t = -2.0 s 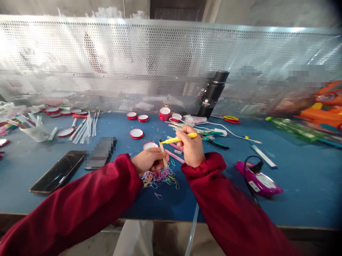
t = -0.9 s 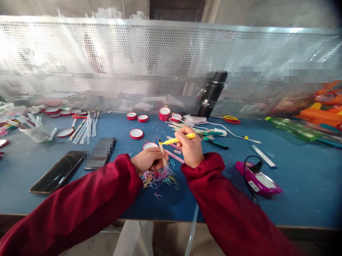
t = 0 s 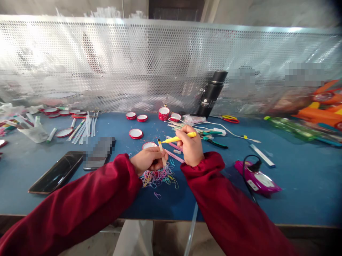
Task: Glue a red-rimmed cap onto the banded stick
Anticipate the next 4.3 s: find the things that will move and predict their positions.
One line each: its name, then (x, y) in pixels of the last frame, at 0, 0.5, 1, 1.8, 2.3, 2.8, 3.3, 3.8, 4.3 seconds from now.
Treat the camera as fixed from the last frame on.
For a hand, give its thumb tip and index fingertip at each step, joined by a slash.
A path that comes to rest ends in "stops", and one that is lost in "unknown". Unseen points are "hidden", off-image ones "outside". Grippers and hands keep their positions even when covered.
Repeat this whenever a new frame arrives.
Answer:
wooden stick with black and yellow tip: (162, 152) (162, 153) (162, 153) (163, 154) (162, 152) (165, 158) (156, 145) (152, 143) (151, 140)
yellow marker: (178, 139) (178, 139) (179, 138) (178, 139) (183, 135) (178, 130) (181, 127) (182, 141) (182, 144)
clear marker cap: (176, 151) (176, 151) (176, 151) (176, 151) (176, 151) (176, 151) (176, 151) (176, 151) (168, 146)
left hand: (167, 152)/(167, 159) (169, 152)/(168, 160) (169, 153)/(168, 161) (169, 153)/(167, 161) (170, 151)/(168, 160) (172, 158)/(171, 168) (162, 143)/(163, 151) (158, 142)/(158, 145) (158, 142)/(157, 143)
right hand: (177, 131)/(182, 138) (176, 131)/(180, 138) (177, 130)/(182, 138) (176, 131)/(180, 138) (181, 128)/(185, 135) (176, 127)/(177, 128) (179, 127)/(179, 126) (175, 146)/(177, 146) (175, 147)/(181, 149)

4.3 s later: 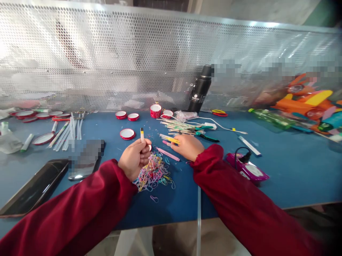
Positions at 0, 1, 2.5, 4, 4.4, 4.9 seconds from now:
wooden stick with black and yellow tip: (143, 141) (133, 135) (142, 137) (133, 137) (135, 138) (150, 147)
yellow marker: (175, 142) (164, 144) (163, 143) hidden (177, 147) (177, 147)
pink marker: (170, 146) hidden hidden (166, 142) (184, 130) (180, 129)
clear marker cap: (162, 145) (145, 134) (152, 133) hidden (169, 144) hidden
left hand: (151, 142)/(150, 144) (145, 129)/(144, 131) (154, 136)/(155, 135) (141, 133)/(148, 136) (145, 135)/(150, 139) (157, 139)/(167, 155)
right hand: (168, 146)/(175, 146) (163, 141)/(162, 148) (163, 137)/(164, 145) (163, 146)/(168, 149) (181, 124)/(183, 123) (175, 136)/(175, 124)

